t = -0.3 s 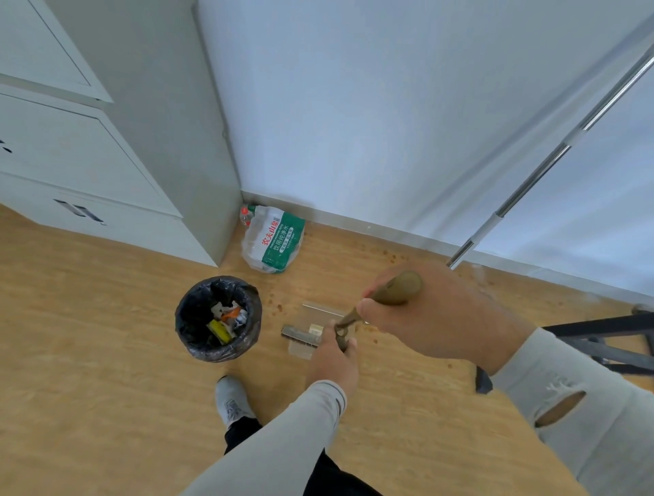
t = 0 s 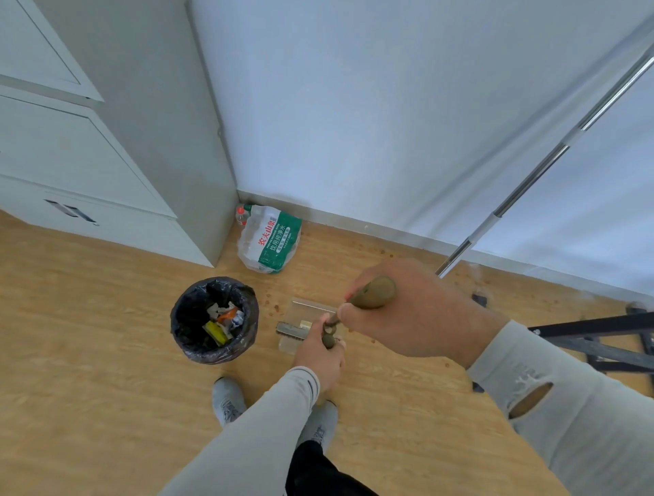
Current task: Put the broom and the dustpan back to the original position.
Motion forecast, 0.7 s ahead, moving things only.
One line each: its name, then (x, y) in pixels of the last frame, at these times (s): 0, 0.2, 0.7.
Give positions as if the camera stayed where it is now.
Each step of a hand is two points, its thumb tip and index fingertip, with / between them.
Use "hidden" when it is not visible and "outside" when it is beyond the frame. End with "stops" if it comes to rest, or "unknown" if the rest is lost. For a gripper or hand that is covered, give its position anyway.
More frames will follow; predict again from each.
left hand: (340, 345)/(334, 323) (338, 342)/(338, 326) (330, 366)/(332, 336)

